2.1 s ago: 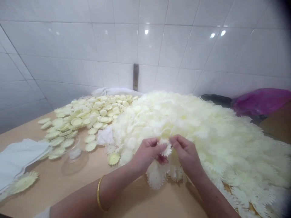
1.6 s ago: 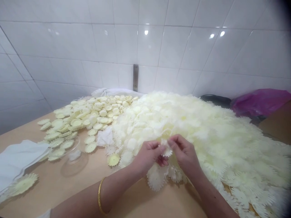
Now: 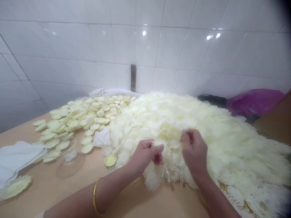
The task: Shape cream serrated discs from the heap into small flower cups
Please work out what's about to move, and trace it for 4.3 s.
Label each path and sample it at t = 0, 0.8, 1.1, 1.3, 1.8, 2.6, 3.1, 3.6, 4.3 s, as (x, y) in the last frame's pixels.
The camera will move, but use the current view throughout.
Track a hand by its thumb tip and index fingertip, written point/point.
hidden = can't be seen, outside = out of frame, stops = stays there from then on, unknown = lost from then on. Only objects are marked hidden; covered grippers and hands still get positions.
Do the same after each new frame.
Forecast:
thin stack of cream serrated discs: (158, 145) (156, 151) (163, 148) (157, 146) (157, 147) (163, 147) (159, 146) (157, 149) (164, 144)
left hand: (165, 145)/(160, 154) (162, 140)/(160, 152) (164, 143)/(159, 154) (162, 141)/(156, 152) (162, 142)/(158, 152) (165, 146)/(167, 155) (161, 141)/(159, 150) (163, 143)/(157, 152) (162, 140)/(161, 151)
right hand: (186, 131)/(184, 135) (161, 146)/(162, 152) (173, 136)/(174, 145) (190, 130)/(187, 141) (168, 142)/(169, 144) (166, 140)/(167, 152) (187, 132)/(188, 129) (161, 148)/(164, 149) (176, 134)/(176, 143)

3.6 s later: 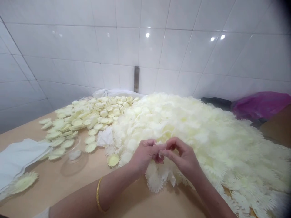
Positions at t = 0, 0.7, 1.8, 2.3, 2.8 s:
thin stack of cream serrated discs: (161, 151) (167, 146) (161, 146) (167, 147) (160, 143)
right hand: (164, 150)/(167, 150) (180, 136)/(179, 145) (165, 146)/(165, 145) (178, 138)/(177, 148) (200, 132)/(196, 143)

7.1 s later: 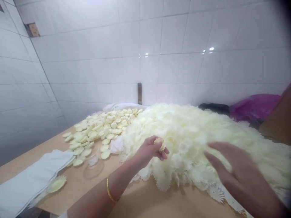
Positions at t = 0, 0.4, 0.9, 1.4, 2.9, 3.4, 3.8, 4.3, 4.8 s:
yellowish stack of serrated discs: (159, 142) (169, 123) (170, 123) (175, 121) (169, 128) (166, 121) (167, 125) (168, 128) (166, 124)
left hand: (165, 141)/(164, 143) (173, 120)/(171, 127) (167, 118)/(166, 122) (175, 123)/(179, 123) (169, 125)/(172, 125) (166, 120)/(163, 120) (166, 120)/(167, 119) (167, 125)/(168, 127) (166, 122)/(166, 125)
right hand: (203, 150)/(201, 143) (172, 116)/(174, 129) (173, 116)/(179, 126) (178, 111)/(179, 120) (171, 123)/(174, 130) (170, 118)/(168, 122) (169, 121)/(172, 127) (168, 124)/(171, 130) (168, 121)/(169, 124)

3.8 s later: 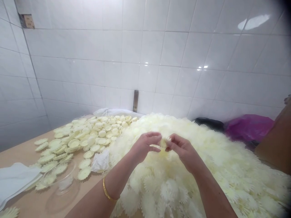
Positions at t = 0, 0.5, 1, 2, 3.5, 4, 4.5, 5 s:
yellowish stack of serrated discs: (164, 144) (165, 147) (162, 142) (166, 144) (159, 136) (158, 135) (162, 137) (167, 146)
left hand: (163, 138)/(163, 136) (163, 143)/(164, 146) (163, 140)/(162, 143) (169, 142)/(168, 143) (160, 136)/(156, 136) (160, 138)/(156, 136) (161, 139)/(157, 135) (167, 142)/(170, 141)
right hand: (166, 140)/(169, 147) (165, 143)/(168, 150) (165, 139)/(166, 143) (171, 137)/(167, 142) unknown

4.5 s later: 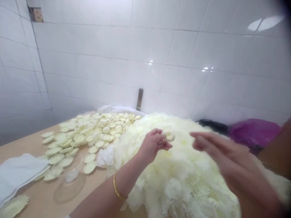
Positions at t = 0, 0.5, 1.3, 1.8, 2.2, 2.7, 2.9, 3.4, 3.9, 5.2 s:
yellowish stack of serrated discs: (169, 136) (173, 146) (169, 146) (170, 141) (167, 141) (166, 139) (166, 140) (173, 143) (167, 139) (167, 148)
left hand: (168, 138)/(163, 134) (174, 142)/(176, 140) (171, 139)/(172, 142) (170, 136)/(168, 142) (167, 135)/(165, 140) (168, 134)/(165, 139) (167, 135)/(164, 139) (174, 141)/(171, 143) (166, 133)/(168, 135) (166, 133)/(171, 149)
right hand: (191, 140)/(188, 135) (179, 143)/(178, 147) (172, 141)/(173, 147) (170, 139)/(176, 143) (171, 140)/(174, 136) unknown

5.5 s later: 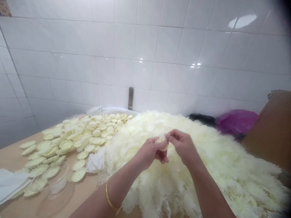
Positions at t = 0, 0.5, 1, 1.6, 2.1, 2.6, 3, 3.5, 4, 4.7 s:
yellowish stack of serrated discs: (162, 144) (161, 150) (159, 148) stops
left hand: (168, 138)/(167, 146) (166, 142)/(166, 141) (163, 140)/(163, 140) (166, 144)/(168, 148) (162, 135)/(163, 149) (168, 144)/(168, 147) (167, 142)/(165, 150) (164, 140)/(164, 148) (156, 134)/(166, 146) (160, 134)/(162, 148)
right hand: (165, 135)/(168, 142) (173, 132)/(178, 139) (172, 132)/(174, 139) (172, 131)/(172, 138) (162, 144)/(162, 144) (182, 129)/(182, 131) (176, 129)/(175, 132) (164, 136)/(165, 143) (161, 140)/(163, 147) (162, 146)/(160, 143)

